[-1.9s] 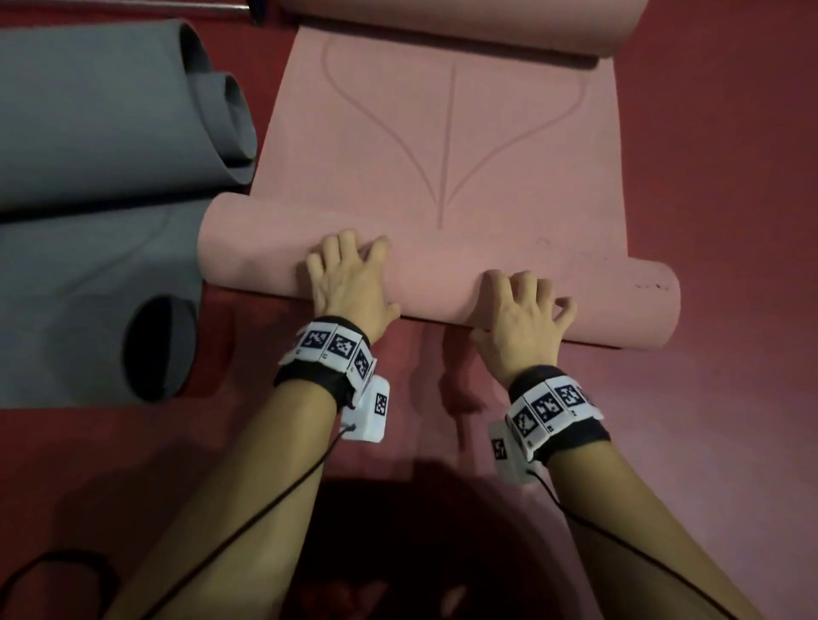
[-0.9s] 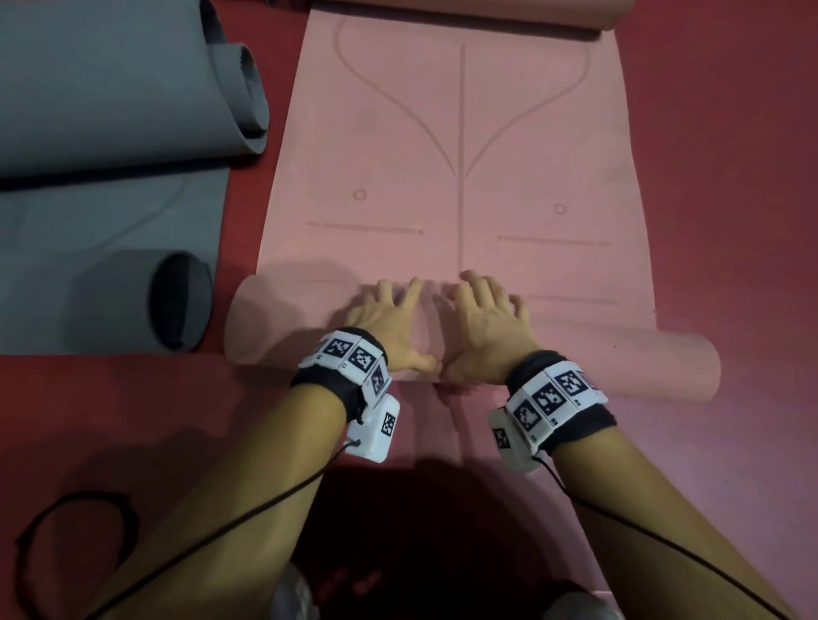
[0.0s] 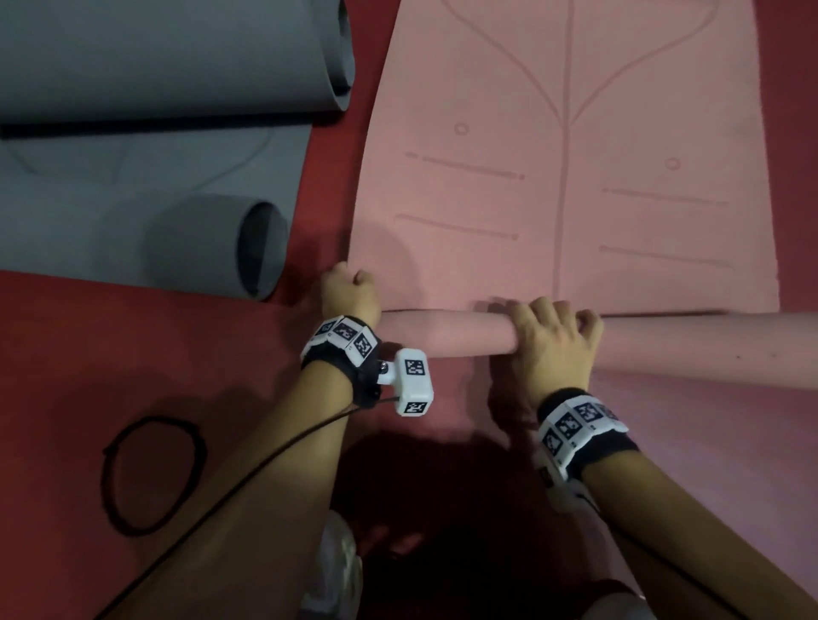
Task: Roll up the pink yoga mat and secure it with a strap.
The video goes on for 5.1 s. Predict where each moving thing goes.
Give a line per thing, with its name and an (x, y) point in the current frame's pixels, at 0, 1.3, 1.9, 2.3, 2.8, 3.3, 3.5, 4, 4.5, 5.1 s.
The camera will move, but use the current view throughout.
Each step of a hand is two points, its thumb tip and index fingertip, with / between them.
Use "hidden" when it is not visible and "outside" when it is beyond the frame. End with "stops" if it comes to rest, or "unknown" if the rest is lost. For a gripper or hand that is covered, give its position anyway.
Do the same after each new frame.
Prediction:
pink yoga mat: (562, 192) (562, 239) (557, 266) (556, 266) (559, 269) (552, 273) (550, 272) (553, 275) (550, 266) (549, 254)
left hand: (364, 268)/(363, 281) (489, 352)/(489, 325) (502, 369)/(507, 348) (503, 366)/(500, 349) (499, 362)/(498, 350) (483, 334)/(475, 331) (474, 334)/(468, 324) (498, 362)/(483, 354) (502, 361)/(488, 345) (493, 327)/(483, 322)
right hand: (519, 345)/(514, 316) (532, 383)/(534, 334) (557, 379)/(569, 369) (556, 384)/(567, 365) (562, 366)/(573, 361) (568, 359)/(594, 363) (569, 365)/(593, 371) (574, 366)/(594, 368) (575, 371)/(597, 354) (580, 338)/(602, 339)

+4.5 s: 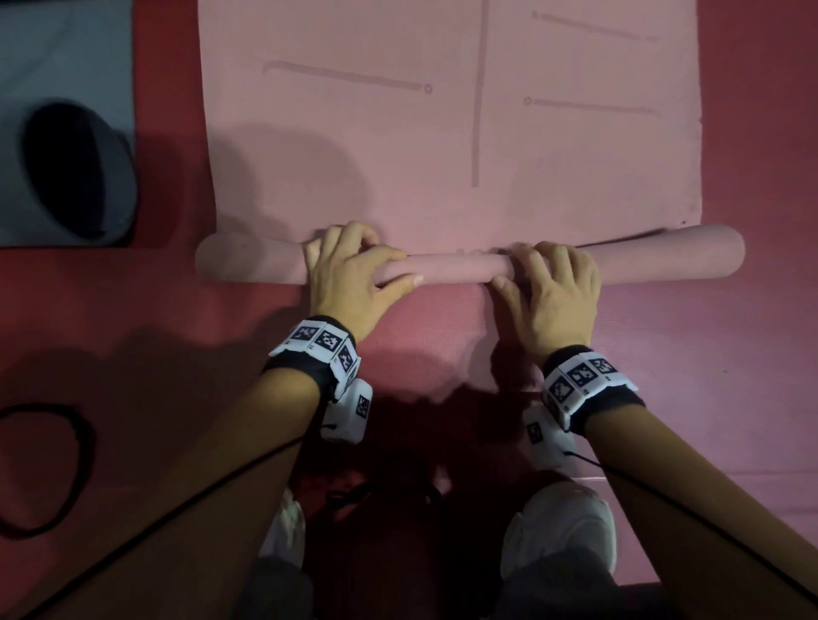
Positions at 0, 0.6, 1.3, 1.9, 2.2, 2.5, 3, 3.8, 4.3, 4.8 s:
pink yoga mat: (458, 151) (456, 137) (458, 120) (465, 86) (469, 79) (464, 79) (452, 127) (449, 113) (454, 93) (454, 77)
left hand: (419, 274)/(403, 259) (403, 237)/(393, 233) (418, 222)/(408, 202) (420, 195)/(409, 173) (419, 180)/(410, 166) (418, 167)/(406, 161) (400, 235)/(386, 232) (417, 196)/(396, 206) (414, 173)/(400, 183) (406, 227)/(398, 156)
right hand: (500, 274)/(522, 253) (502, 236)/(526, 236) (503, 206)/(516, 202) (502, 186)/(510, 175) (497, 201)/(514, 169) (494, 182)/(511, 168) (478, 265)/(497, 236) (481, 226)/(489, 206) (489, 192)/(490, 182) (472, 174)/(482, 152)

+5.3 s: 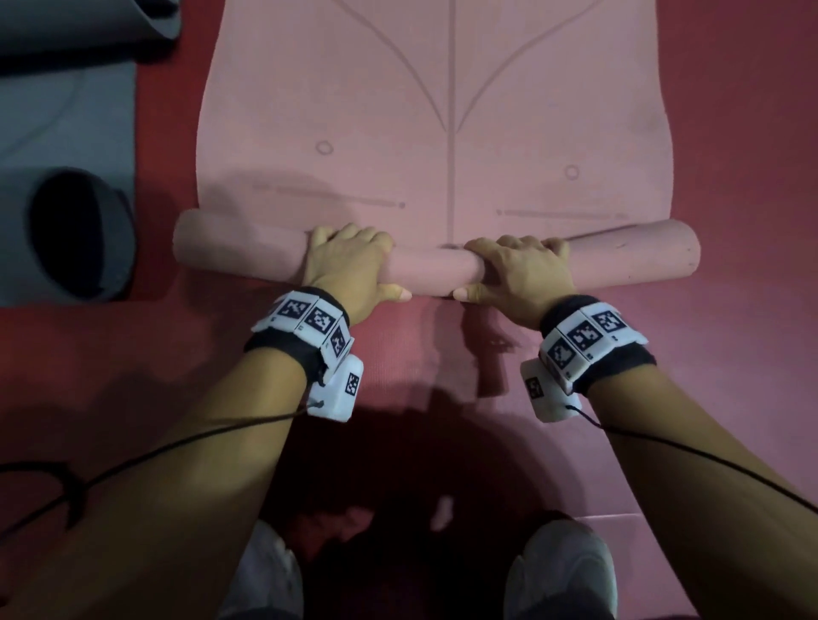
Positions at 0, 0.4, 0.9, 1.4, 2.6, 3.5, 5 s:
pink yoga mat: (438, 160) (435, 195) (439, 196) (438, 186) (441, 142) (448, 132) (446, 163)
left hand: (414, 292)/(390, 250) (417, 329)/(389, 289) (397, 282)/(377, 280) (391, 247)/(380, 263) (385, 203)/(378, 222) (401, 282)/(394, 231) (396, 239)/(386, 243)
right hand: (453, 295)/(469, 253) (481, 308)/(486, 280) (507, 264)/(505, 274) (488, 270)/(488, 260) (488, 237)/(493, 214) (465, 285)/(475, 232) (485, 233)/(486, 245)

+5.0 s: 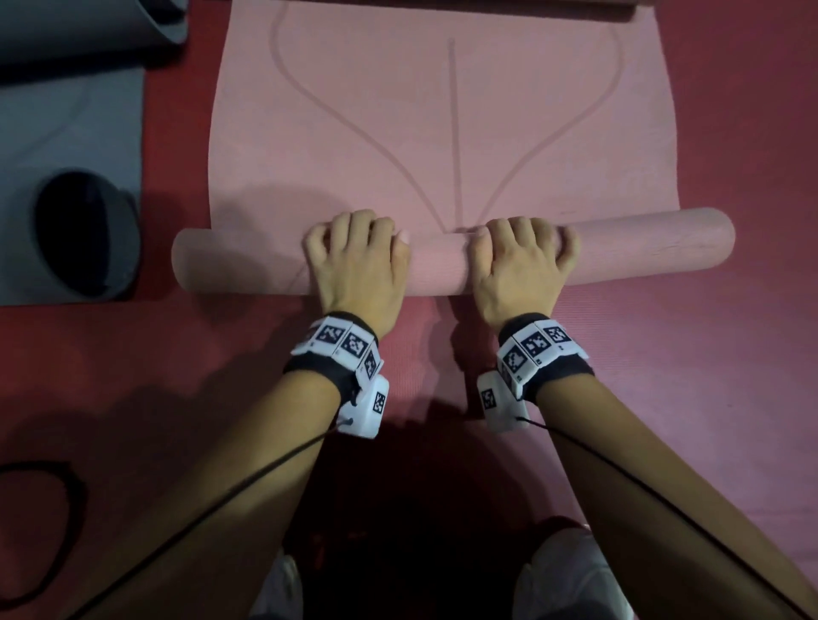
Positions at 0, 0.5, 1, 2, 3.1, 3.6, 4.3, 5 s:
pink yoga mat: (447, 160) (455, 144) (453, 126) (451, 134) (448, 139) (445, 125) (450, 101) (449, 92)
left hand: (397, 236)/(388, 241) (388, 197)/(378, 219) (382, 184)/(380, 205) (395, 304)/(395, 240) (402, 226)/(379, 250) (399, 214)/(379, 232) (407, 175)/(388, 188) (397, 241)/(391, 171)
right hand: (487, 229)/(489, 242) (479, 217)/(485, 217) (480, 190)/(476, 194) (456, 305)/(456, 243) (466, 236)/(468, 235) (469, 204)/(467, 215) (440, 222)/(467, 174) (454, 238)/(457, 175)

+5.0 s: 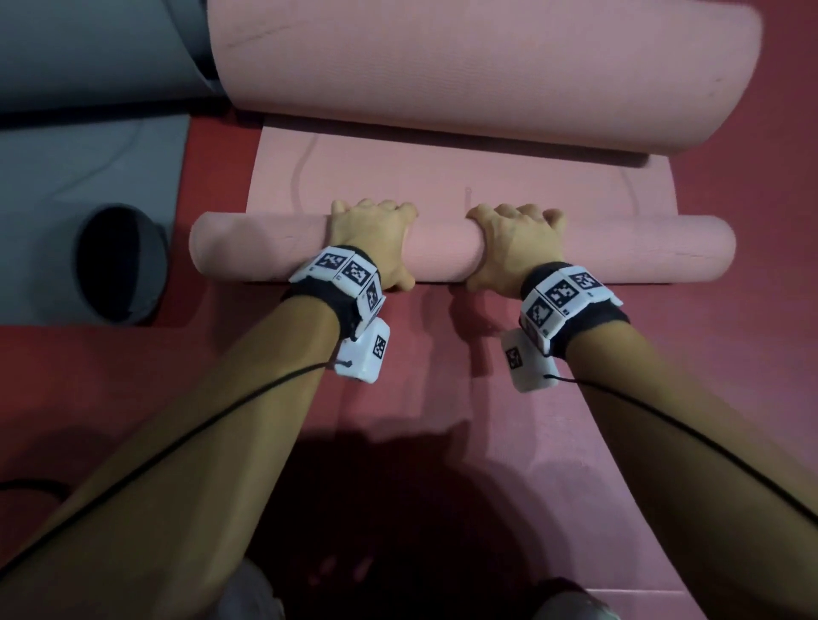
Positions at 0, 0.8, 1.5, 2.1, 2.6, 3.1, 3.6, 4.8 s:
pink yoga mat: (467, 153) (457, 208) (459, 183) (455, 211) (463, 208) (464, 190) (464, 177) (465, 225)
left hand: (409, 285)/(408, 219) (414, 349)/(421, 255) (415, 306)/(418, 223) (406, 334)/(415, 261) (437, 292)/(410, 278) (420, 246)/(400, 267) (419, 228)/(401, 250) (429, 384)/(417, 318)
right hand: (464, 285)/(470, 226) (462, 332)/(457, 250) (470, 302)/(469, 222) (456, 331)/(461, 270) (448, 274)/(476, 221) (490, 252)/(489, 271) (490, 239)/(486, 244) (478, 305)/(481, 311)

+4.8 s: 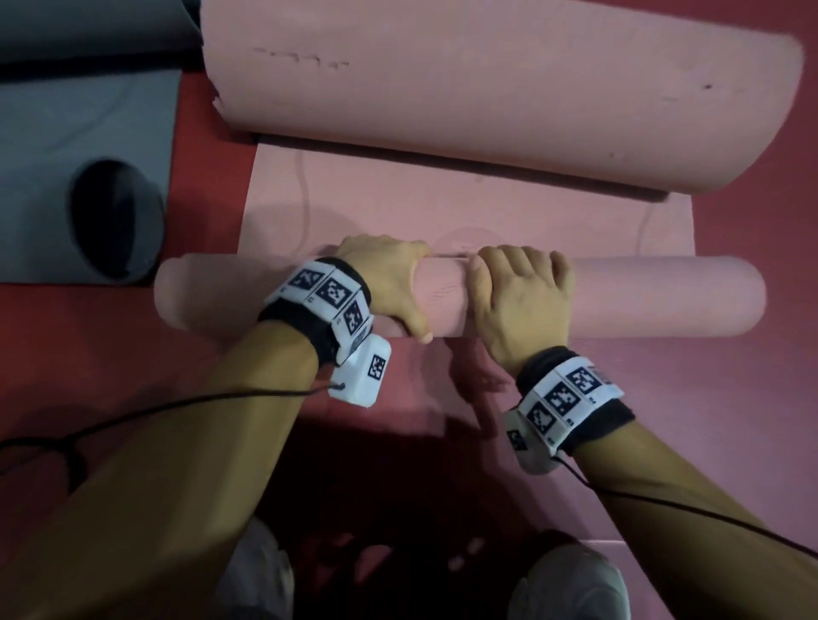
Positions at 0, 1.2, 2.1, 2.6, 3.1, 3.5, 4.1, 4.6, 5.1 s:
pink yoga mat: (469, 179) (476, 147) (474, 148) (473, 195) (474, 157) (478, 157) (478, 149) (471, 211) (470, 194)
left hand: (432, 341)/(419, 277) (437, 213)/(413, 215) (430, 289)/(433, 208) (435, 334)/(438, 251) (447, 221)/(413, 239) (449, 239)/(421, 203) (429, 281)/(432, 193) (438, 336)/(438, 255) (438, 244)/(410, 239)
right hand: (482, 260)/(484, 270) (481, 190)/(492, 217) (480, 186)/(492, 209) (496, 239)/(507, 245) (493, 218)/(496, 235) (486, 188)/(501, 163) (486, 186)/(496, 208) (488, 251)/(489, 259) (477, 212)/(489, 192)

